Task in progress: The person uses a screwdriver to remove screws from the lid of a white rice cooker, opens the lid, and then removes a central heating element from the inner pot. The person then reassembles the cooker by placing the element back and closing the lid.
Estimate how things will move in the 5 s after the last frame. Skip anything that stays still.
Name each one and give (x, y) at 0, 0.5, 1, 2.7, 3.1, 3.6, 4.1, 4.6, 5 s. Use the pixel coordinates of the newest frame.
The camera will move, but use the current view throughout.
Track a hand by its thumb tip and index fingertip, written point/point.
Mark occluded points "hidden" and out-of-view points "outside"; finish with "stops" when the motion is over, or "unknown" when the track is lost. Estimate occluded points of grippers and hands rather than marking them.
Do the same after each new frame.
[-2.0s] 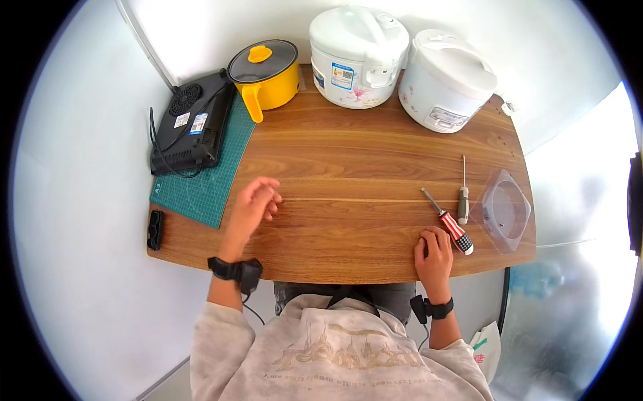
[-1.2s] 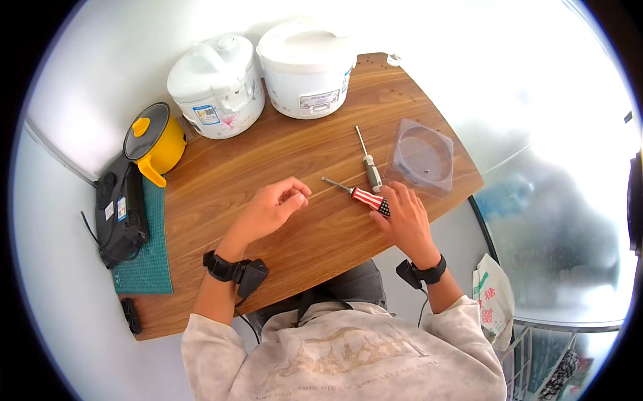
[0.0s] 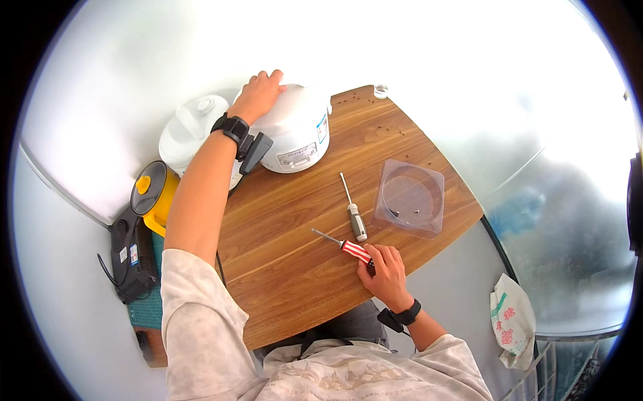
plain white rice cooker with hinged lid: (288, 126) (283, 153) (248, 236) (186, 244) stops
screwdriver with stars-and-stripes handle: (352, 249) (368, 249) (381, 243) (273, 278) (272, 275) (267, 285) (269, 275) (266, 269) (255, 277)
left hand: (283, 86)/(277, 79) (271, 116)/(270, 105) (219, 223)/(231, 200) (157, 231)/(163, 215) stops
right hand: (363, 262)/(367, 246) (376, 260)/(382, 247) (387, 255)/(391, 244) (291, 286)/(290, 270) (291, 283)/(290, 266) (295, 298)/(286, 275) (298, 266)/(296, 268) (293, 268)/(307, 255) (279, 284)/(286, 264)

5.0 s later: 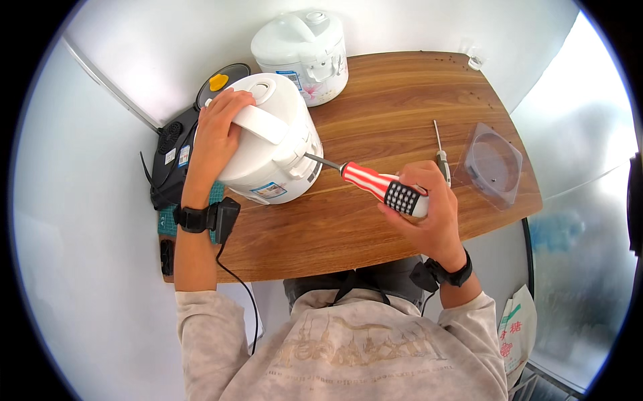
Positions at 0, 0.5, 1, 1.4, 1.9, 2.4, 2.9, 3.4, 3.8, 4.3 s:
right hand: (380, 198)/(404, 175) (387, 195)/(412, 170) (394, 191)/(418, 166) (385, 200)/(412, 171) (388, 194)/(414, 166) (390, 192)/(416, 158) (387, 195)/(415, 163) (394, 189)/(417, 162) (392, 195)/(415, 166) (391, 197)/(412, 168)

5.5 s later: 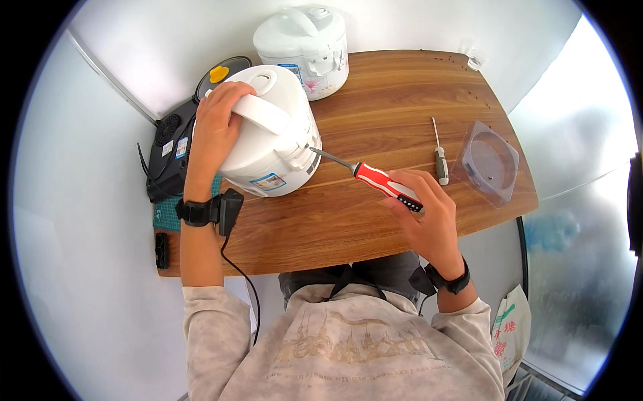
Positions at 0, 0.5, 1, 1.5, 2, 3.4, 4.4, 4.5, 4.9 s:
screwdriver with stars-and-stripes handle: (372, 176) (395, 178) (394, 181) (389, 186) (389, 188) (395, 191) stops
left hand: (235, 111)/(248, 91) (227, 115)/(247, 88) (302, 149)/(309, 140) (299, 145)/(302, 142) (299, 146)/(301, 144) (203, 217)/(202, 214) (200, 125)/(195, 110) (208, 115)/(199, 91) (221, 108)/(219, 83)
right hand: (388, 199)/(393, 176) (407, 197)/(413, 182) (400, 196)/(406, 183) (396, 201)/(402, 188) (396, 203)/(402, 190) (402, 208)/(409, 195) stops

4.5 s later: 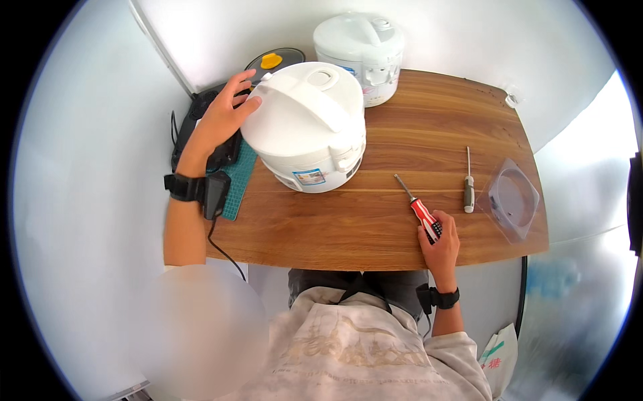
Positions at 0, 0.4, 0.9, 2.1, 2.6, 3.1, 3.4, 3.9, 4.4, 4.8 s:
plain white rice cooker with hinged lid: (305, 126) (306, 126) (307, 126) (304, 158) (307, 165) (323, 164) (327, 161) (325, 155) stops
left hand: (259, 98)/(253, 72) (273, 94)/(273, 69) (274, 90)/(273, 73) (238, 187)/(241, 148) (289, 225)/(257, 200) (305, 213)/(290, 170) (321, 206)/(305, 148) (309, 171)/(301, 138) (301, 166)/(336, 148) (303, 162)/(348, 149)

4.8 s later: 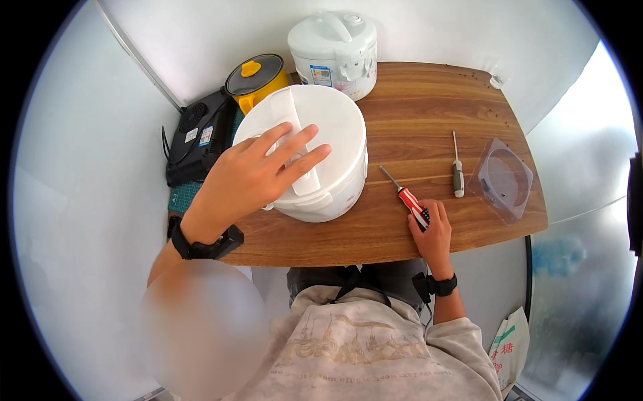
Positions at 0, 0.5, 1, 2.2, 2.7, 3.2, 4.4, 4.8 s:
plain white rice cooker with hinged lid: (302, 153) (302, 153) (315, 146) (300, 166) (318, 184) (331, 182) (330, 188) (331, 189)
screwdriver with stars-and-stripes handle: (408, 198) (407, 199) (408, 199) (411, 200) (417, 203) (451, 194) (297, 189) (293, 199)
left hand: (281, 161)/(321, 144) (298, 144)/(327, 124) (307, 131)/(320, 120) (148, 121)/(144, 106) (160, 153)/(155, 137) (257, 149)/(254, 131) (299, 152)/(298, 135) (298, 152)/(296, 134)
right hand: (413, 216)/(421, 204) (413, 216)/(420, 204) (412, 216)/(420, 201) (416, 217)/(422, 201) (418, 213)/(425, 199) (465, 201)/(481, 188) (325, 211)/(297, 193) (318, 219)/(292, 200)

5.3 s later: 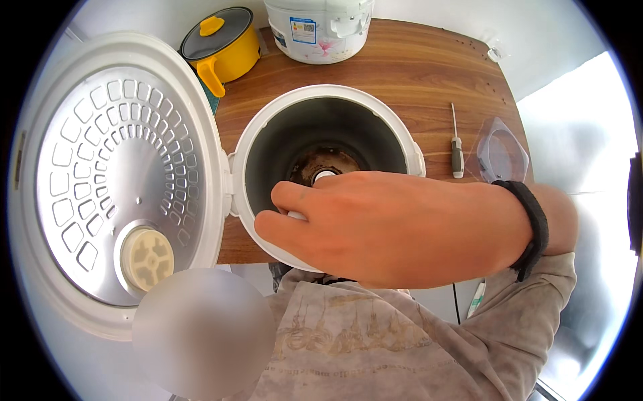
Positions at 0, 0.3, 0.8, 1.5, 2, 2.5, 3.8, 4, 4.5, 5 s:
plain white rice cooker with hinged lid: (325, 178) (327, 179) (322, 181) (329, 185) (317, 168) (323, 162) (332, 122) (338, 133) (339, 125) (340, 126)
screwdriver with stars-and-stripes handle: (297, 216) (301, 222) (303, 244) hidden hidden hidden hidden hidden (329, 172) (331, 172)
left hand: (275, 130)/(270, 104) (274, 128)/(269, 101) (189, 161)/(171, 126) (193, 279)/(184, 268) (280, 273)/(280, 252) (303, 276)/(292, 250) (299, 191)/(302, 159) (308, 194)/(310, 164) (308, 183)/(307, 152) (309, 185)/(308, 155)
right hand: (345, 244)/(301, 226) (348, 249)/(305, 229) (354, 260)/(310, 250) (309, 252)/(279, 226) (310, 257)/(289, 239) (315, 268)/(310, 229) (316, 207)/(308, 166) (350, 213)/(317, 185) (339, 191)/(337, 154) (351, 193)/(337, 158)

